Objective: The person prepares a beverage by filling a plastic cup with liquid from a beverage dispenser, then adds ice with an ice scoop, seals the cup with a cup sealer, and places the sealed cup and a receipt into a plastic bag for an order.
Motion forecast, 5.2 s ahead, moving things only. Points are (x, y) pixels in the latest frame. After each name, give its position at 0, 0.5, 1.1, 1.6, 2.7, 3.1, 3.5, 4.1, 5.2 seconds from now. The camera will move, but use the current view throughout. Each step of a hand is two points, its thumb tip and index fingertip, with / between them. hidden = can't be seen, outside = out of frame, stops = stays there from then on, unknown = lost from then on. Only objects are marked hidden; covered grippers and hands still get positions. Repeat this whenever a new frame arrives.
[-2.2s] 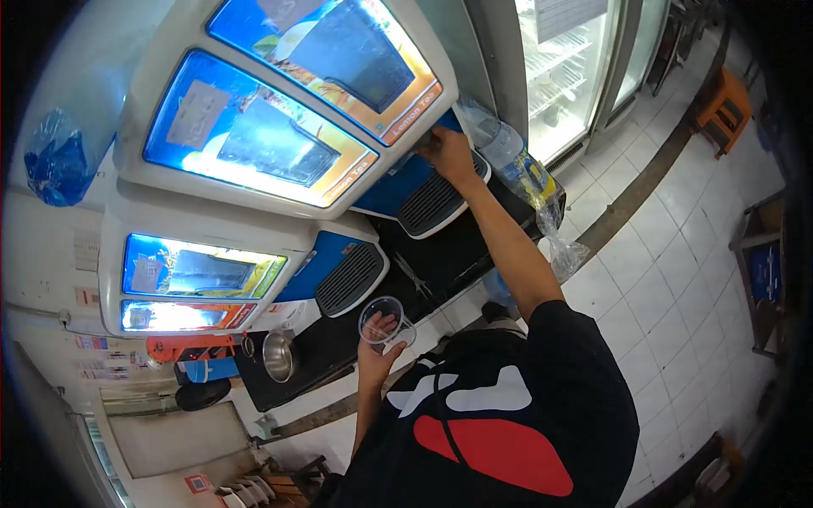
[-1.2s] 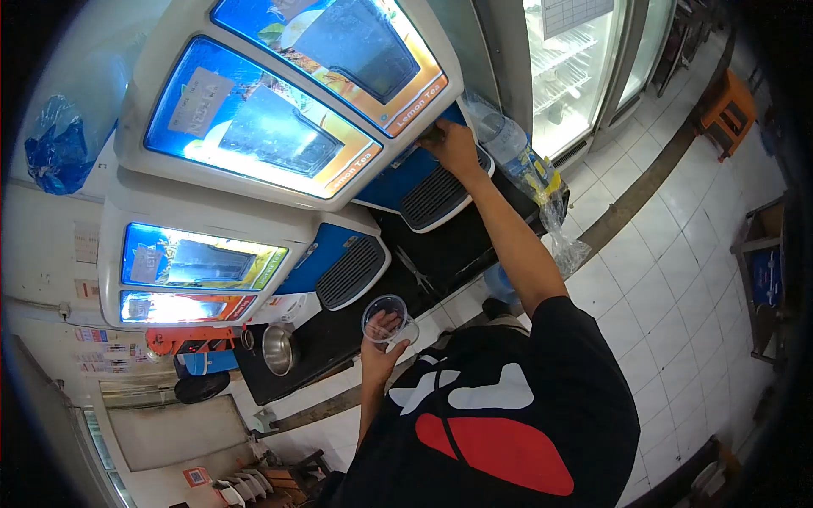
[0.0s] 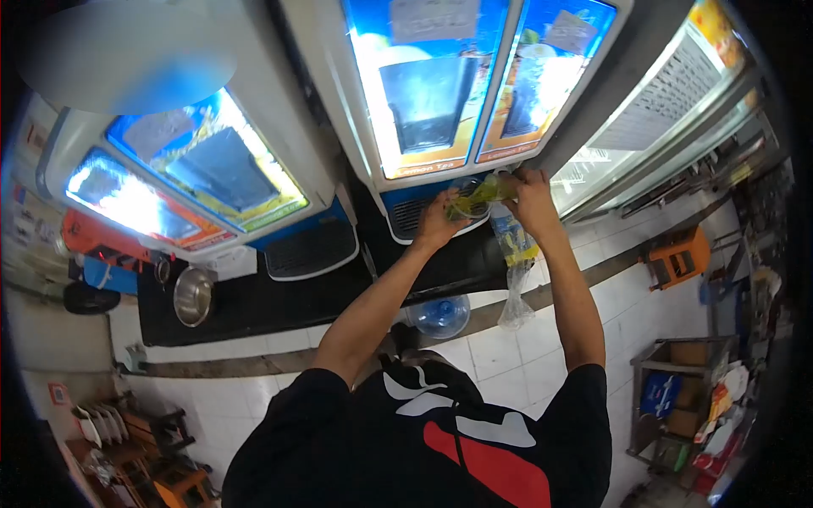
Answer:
clear plastic drink cup: (465, 203) (473, 221) (436, 275) (285, 344) (120, 418) (100, 405) (75, 377) (62, 320) (66, 316)
small clear measuring cup: (500, 188) (514, 199) (464, 256) (318, 235) hidden hidden hidden hidden hidden
blue ice bucket lid: (95, 272) (95, 272) (95, 272) (95, 272) (95, 272) (102, 257) (108, 244) (90, 215) (84, 243)
left hand: (469, 222)/(454, 189) (477, 247)/(462, 209) (434, 298)/(417, 256) (299, 362)/(273, 340) (121, 414)/(119, 419) (102, 402)/(98, 408) (77, 377)/(72, 374) (64, 322)/(61, 317) (68, 315)/(66, 313)
right hand: (508, 200)/(504, 174) (539, 205)/(519, 178) (479, 268)/(442, 250) (314, 247)/(319, 226) (121, 346)/(121, 343) (82, 284)/(81, 275) (93, 242)/(92, 229) (85, 218)/(88, 212) (138, 283)/(141, 281)

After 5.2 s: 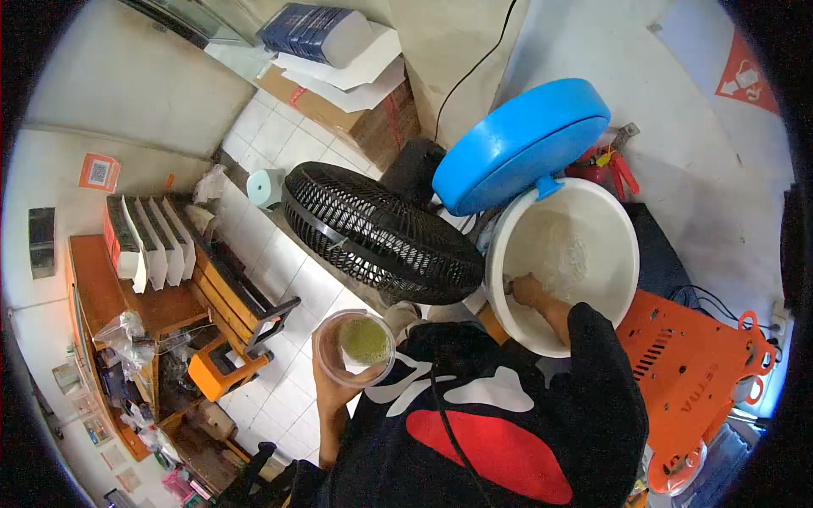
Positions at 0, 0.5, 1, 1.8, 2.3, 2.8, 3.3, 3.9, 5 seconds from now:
clear plastic drink cup: (357, 347) (372, 349) (391, 346) (514, 288) (532, 286) (498, 302) (447, 332) (505, 316) (481, 339)
metal ice scoop: (507, 284) (528, 230) (507, 255) (588, 255) (583, 287) (544, 219) (557, 238) (575, 268) hidden
left hand: (385, 364)/(343, 316) (397, 369)/(356, 323) (417, 370)/(374, 313) (510, 317)/(509, 259) (524, 310)/(522, 257) (508, 330)/(487, 270) (466, 358)/(431, 301) (510, 344)/(501, 287) (489, 374)/(467, 308)
right hand: (515, 295)/(516, 289) (530, 230)/(534, 230) (520, 259)/(521, 256) (617, 268)/(627, 281) (626, 294)/(630, 292) (563, 217)/(570, 214) (523, 246)/(528, 242) (603, 276)/(605, 287) (531, 252)/(536, 247)

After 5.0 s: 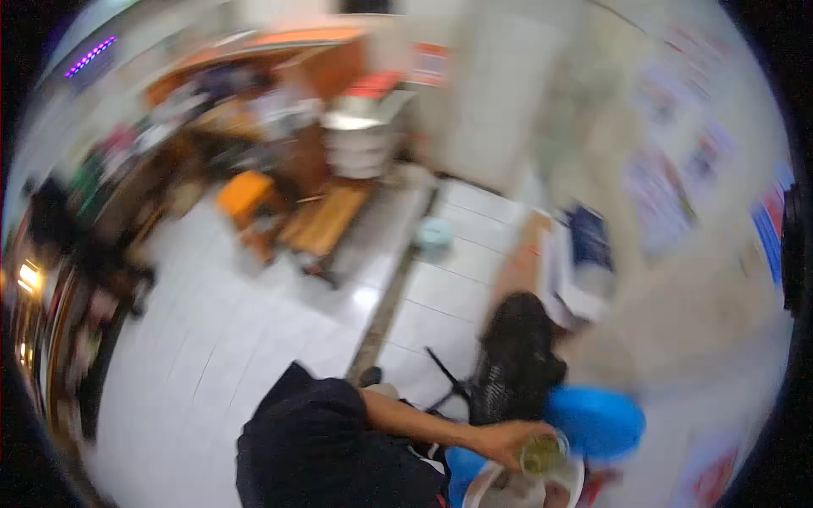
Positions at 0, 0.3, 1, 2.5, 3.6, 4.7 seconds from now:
clear plastic drink cup: (542, 453) (485, 406) (443, 382) outside outside hidden
left hand: (519, 474)/(555, 436) (486, 433)/(501, 391) (439, 409)/(445, 357) outside outside outside
right hand: (551, 459)/(550, 460) (512, 367)/(517, 364) (519, 364)/(532, 355) outside outside outside

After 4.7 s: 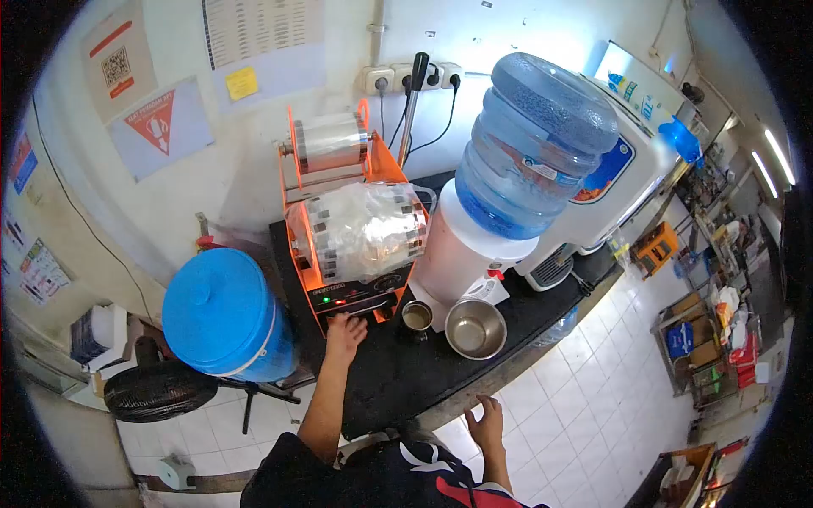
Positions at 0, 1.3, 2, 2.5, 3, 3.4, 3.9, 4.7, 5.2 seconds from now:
cup sealer lever with black grip: (417, 81) (417, 81) (419, 75) (479, 273) (475, 298) (472, 297) (474, 297) (478, 297) (434, 89)
left hand: (348, 317)/(353, 318) (385, 211)/(354, 169) (373, 252)/(359, 200) (376, 243)/(378, 202) (392, 248)/(402, 187) (403, 233)/(392, 183) (405, 233)/(393, 182) (401, 231)/(360, 198) (404, 230)/(372, 193)
right hand: (466, 412)/(479, 397) (387, 196)/(383, 176) (420, 62)/(424, 64) (522, 288)/(500, 298) (511, 321)/(494, 310) (509, 320)/(491, 314) (506, 319)/(489, 318) (510, 314)/(490, 311) (458, 88)/(449, 83)

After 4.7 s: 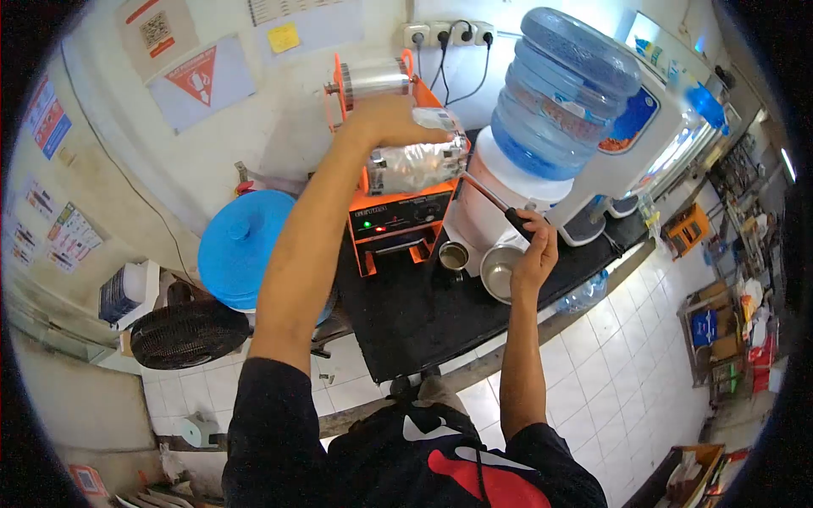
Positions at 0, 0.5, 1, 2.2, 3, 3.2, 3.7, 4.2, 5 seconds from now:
clear plastic drink cup: hidden hidden hidden (428, 288) outside outside outside hidden hidden
cup sealer sliding metal tray: (398, 244) (398, 244) (401, 245) (405, 275) hidden hidden hidden hidden hidden
cup sealer lever with black grip: (514, 218) (469, 35) (453, 30) (453, 30) hidden hidden hidden hidden hidden
left hand: (443, 144)/(404, 120) (446, 141)/(415, 115) (448, 139)/(423, 109) (349, 282)/(384, 284) (437, 298)/(449, 296) outside outside unknown
right hand: (546, 227)/(527, 227) (489, 29)/(481, 27) (408, 249)/(405, 245) (446, 289)/(459, 273) outside outside outside unknown

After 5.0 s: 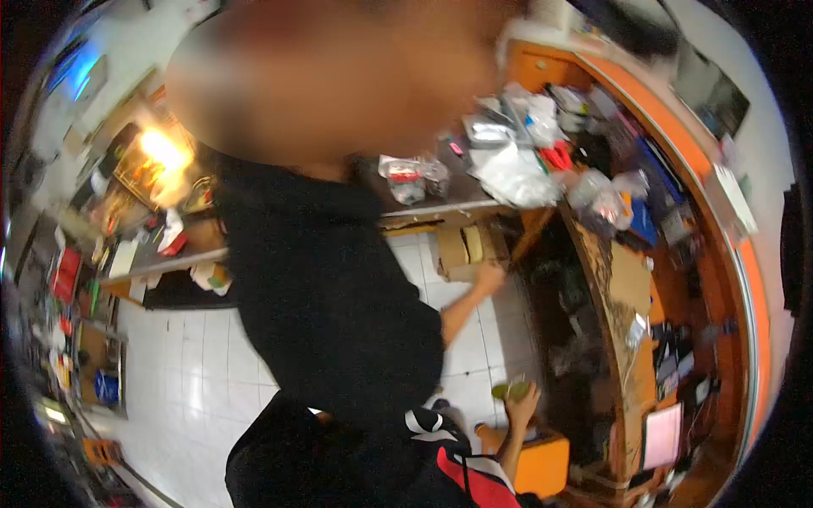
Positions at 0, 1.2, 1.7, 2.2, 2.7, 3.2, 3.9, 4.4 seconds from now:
clear plastic drink cup: (512, 391) (464, 181) (435, 110) (433, 109) (445, 144) (435, 135) (420, 121) (445, 145)
clear plastic drink bag: (436, 175) (436, 175) (430, 162) (427, 151) (453, 162) (447, 162) (443, 156) (442, 190)
white paper receipt: (400, 166) (403, 141) (400, 165) stops
left hand: (437, 389)/(432, 389) (396, 130)/(396, 124) (415, 131)/(413, 129) (416, 115)/(419, 110) (431, 114)/(437, 104) (424, 119)/(429, 110) (435, 109)/(437, 102) (410, 133)/(399, 120)
right hand: (507, 392)/(532, 380) (462, 188)/(481, 171) (443, 103)/(447, 100) (440, 97)/(430, 104) (438, 138)/(446, 132) (432, 142)/(440, 142) (448, 127)/(446, 120) (444, 149)/(443, 151)

